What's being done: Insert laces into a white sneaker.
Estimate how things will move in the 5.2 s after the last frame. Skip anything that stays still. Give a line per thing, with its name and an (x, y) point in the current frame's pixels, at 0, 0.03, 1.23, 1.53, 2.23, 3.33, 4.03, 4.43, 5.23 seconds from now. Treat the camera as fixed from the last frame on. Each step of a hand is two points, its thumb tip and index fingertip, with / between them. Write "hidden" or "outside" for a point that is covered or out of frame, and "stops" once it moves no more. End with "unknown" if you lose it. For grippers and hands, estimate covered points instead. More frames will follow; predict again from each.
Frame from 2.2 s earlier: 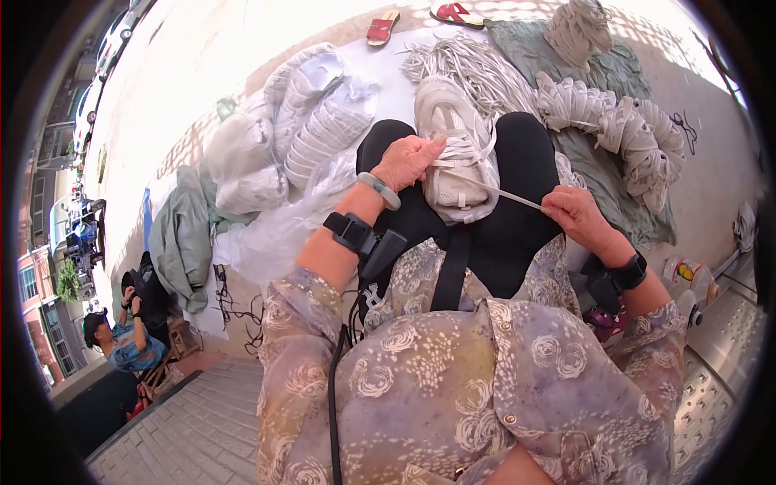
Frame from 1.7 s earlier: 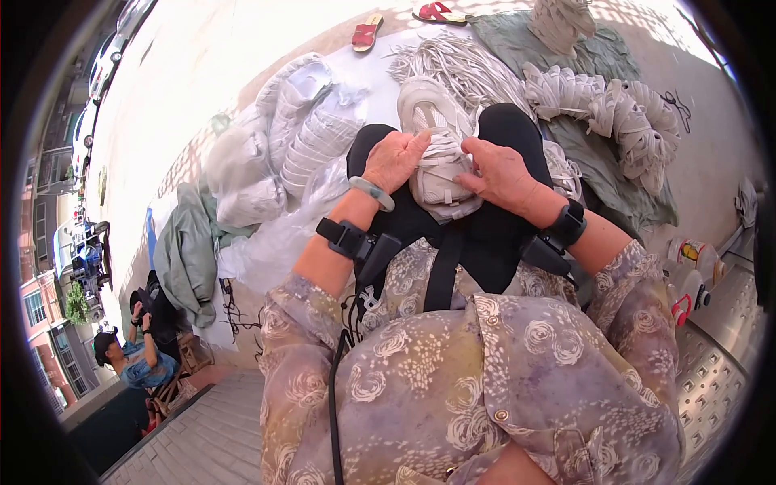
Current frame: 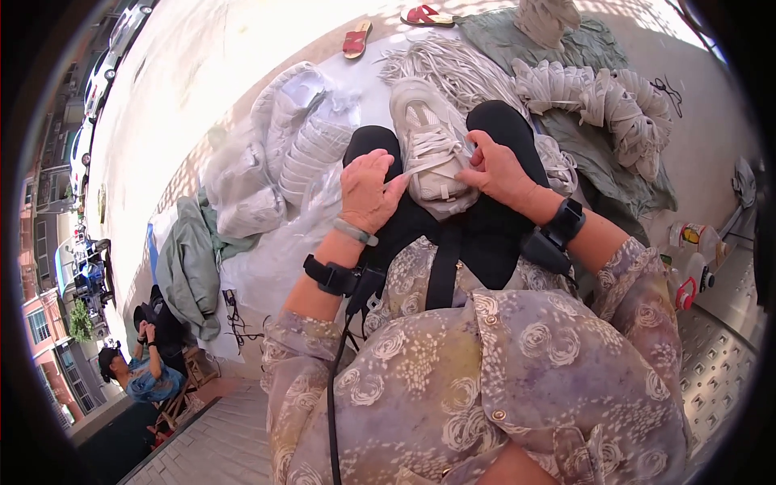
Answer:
left hand: (403, 181)/(390, 160) (410, 180)/(396, 158) (423, 183)/(411, 185) (397, 206)/(393, 211) (363, 215)/(361, 210) (397, 158)/(401, 163) (397, 166)/(402, 174) (391, 157)/(394, 167) (411, 158)/(410, 166)
right hand: (462, 172)/(468, 138) (462, 172)/(468, 137) (492, 171)/(495, 171) (516, 164)/(517, 161) (553, 173)/(552, 169) (471, 143)/(471, 151) (469, 147)/(471, 150) (464, 153)/(474, 152) (472, 160)/(485, 165)

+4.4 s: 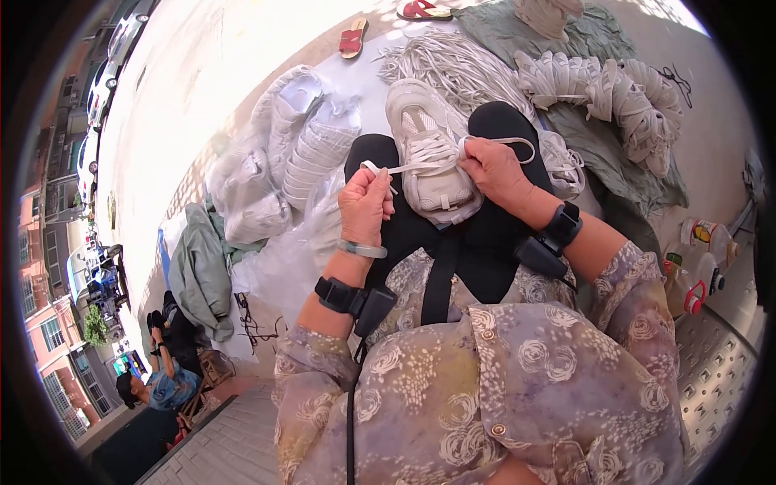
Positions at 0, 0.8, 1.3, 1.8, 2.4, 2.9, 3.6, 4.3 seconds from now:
white laced sneaker upper: (432, 154) (432, 154) (434, 152) (425, 150) (423, 137) (432, 157) (424, 137) (433, 152)
left hand: (384, 171)/(387, 181) (405, 169)/(405, 178) (416, 169)/(410, 178) (427, 191)/(411, 167) (419, 177)/(419, 170) (429, 189)/(423, 183) (457, 172)/(454, 170) (342, 236)/(338, 242)
right hand: (460, 161)/(471, 159) (469, 168)/(484, 172) (471, 169)/(484, 172) (449, 175)/(452, 169) (437, 181)/(438, 176) (557, 209)/(561, 205) (468, 178)/(467, 169) (473, 177)/(469, 154)

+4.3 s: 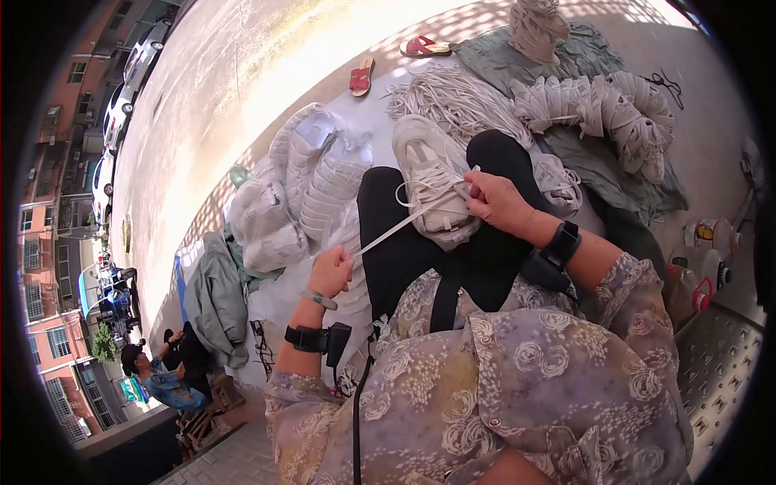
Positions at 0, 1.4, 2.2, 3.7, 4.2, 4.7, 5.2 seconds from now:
left hand: (356, 262)/(353, 267) (401, 196)/(402, 196) (411, 200)/(409, 193) (424, 245)/(431, 253) (455, 220)/(459, 206) (450, 209)/(451, 202) (445, 205)/(445, 205)
right hand: (472, 202)/(467, 181) (464, 173)/(469, 185) (518, 213)/(526, 217) (495, 195)/(498, 207) (470, 186)/(471, 187) (469, 185)/(471, 185) (458, 193)/(463, 189)

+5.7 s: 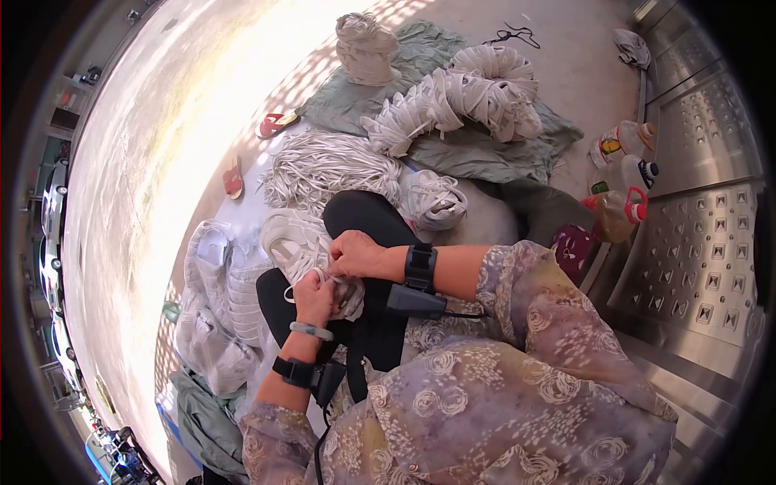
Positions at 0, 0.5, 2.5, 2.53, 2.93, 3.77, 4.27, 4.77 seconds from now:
white laced sneaker upper: (303, 252) (315, 264) (307, 251) (307, 250) (321, 258) stops
white shoelace: (309, 263) (320, 278) (316, 254) (317, 254) (319, 267) stops
left hand: (332, 279)/(330, 286) (321, 332)/(321, 339) (307, 281)/(298, 276) (306, 281)/(297, 275) (287, 289)/(293, 290) (289, 313)/(299, 325) (290, 303)/(298, 316) (296, 379)/(302, 378)
right hand: (334, 271)/(338, 269) (337, 259)/(342, 260) (326, 289)/(326, 292) (326, 289)/(326, 293) (371, 276)/(378, 278) (357, 431)/(309, 452) (346, 338)/(299, 328) (370, 213)/(352, 202)

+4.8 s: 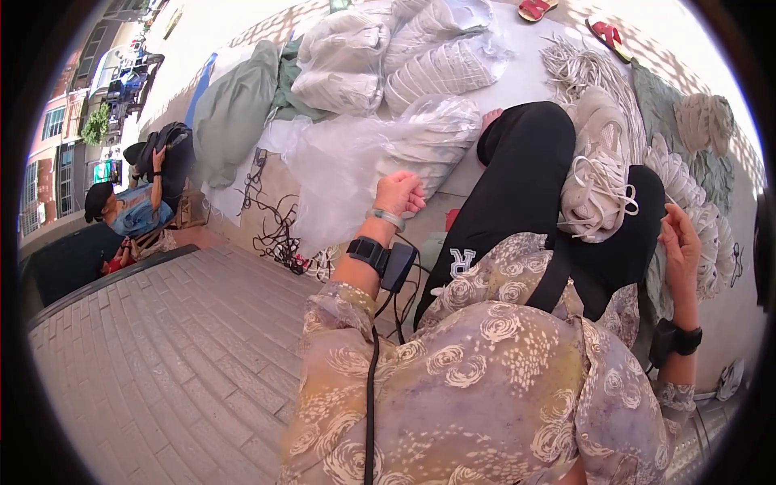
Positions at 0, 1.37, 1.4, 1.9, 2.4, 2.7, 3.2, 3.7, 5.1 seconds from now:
white laced sneaker upper: (597, 167) (642, 194) (646, 194) (695, 211) (685, 233) (683, 249) (664, 224) (578, 157) (601, 160)
white shoelace: (600, 179) (663, 226) (667, 231) hidden hidden hidden (701, 225) (583, 159) (602, 162)
stack of unlaced white sneaker uppers: hidden hidden hidden (620, 179) (605, 167) (601, 165) (546, 85) (454, 67) (613, 43)
stack of laced white sneaker uppers: hidden (597, 153) (597, 153) (593, 137) (573, 133) (573, 128) (595, 157) hidden hidden
left hand: (417, 176)/(419, 182) (525, 149)/(524, 150) (537, 154)/(535, 154) (593, 229)/(612, 199) (581, 221)/(600, 203) (586, 209)/(597, 191) (500, 44)/(497, 29) (416, 74)/(422, 66) (573, 23)/(580, 25)
right hand: (666, 226)/(669, 204) (667, 219)/(659, 206) (670, 217)/(661, 203) (679, 261)/(686, 240) (686, 263)/(681, 246) (682, 278)/(678, 261) (675, 261)/(671, 242) (608, 195)/(612, 191) (636, 170)/(640, 174)

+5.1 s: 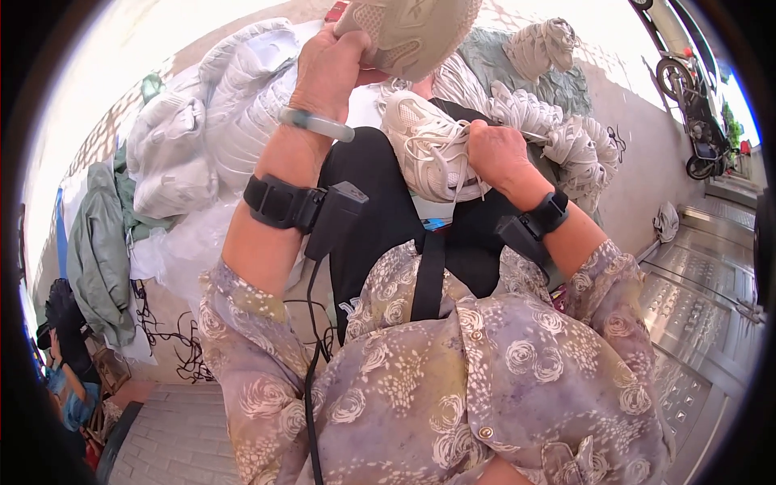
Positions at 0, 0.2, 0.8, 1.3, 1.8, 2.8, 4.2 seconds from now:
stack of unlaced white sneaker uppers: (412, 30) (412, 40) (417, 141) (411, 143) (402, 144) (399, 167) (425, 149)
left hand: (361, 31)/(371, 28) (360, 53)/(370, 46) (367, 149)/(355, 118) (383, 186)/(373, 149) (362, 194)/(382, 153) (375, 219)/(396, 191) (404, 173)/(417, 152)
right hand: (476, 138)/(482, 138) (478, 136)/(480, 138) (456, 143)/(447, 141) (441, 180)/(446, 150) (419, 186)/(426, 173) (463, 159)/(462, 165) unknown

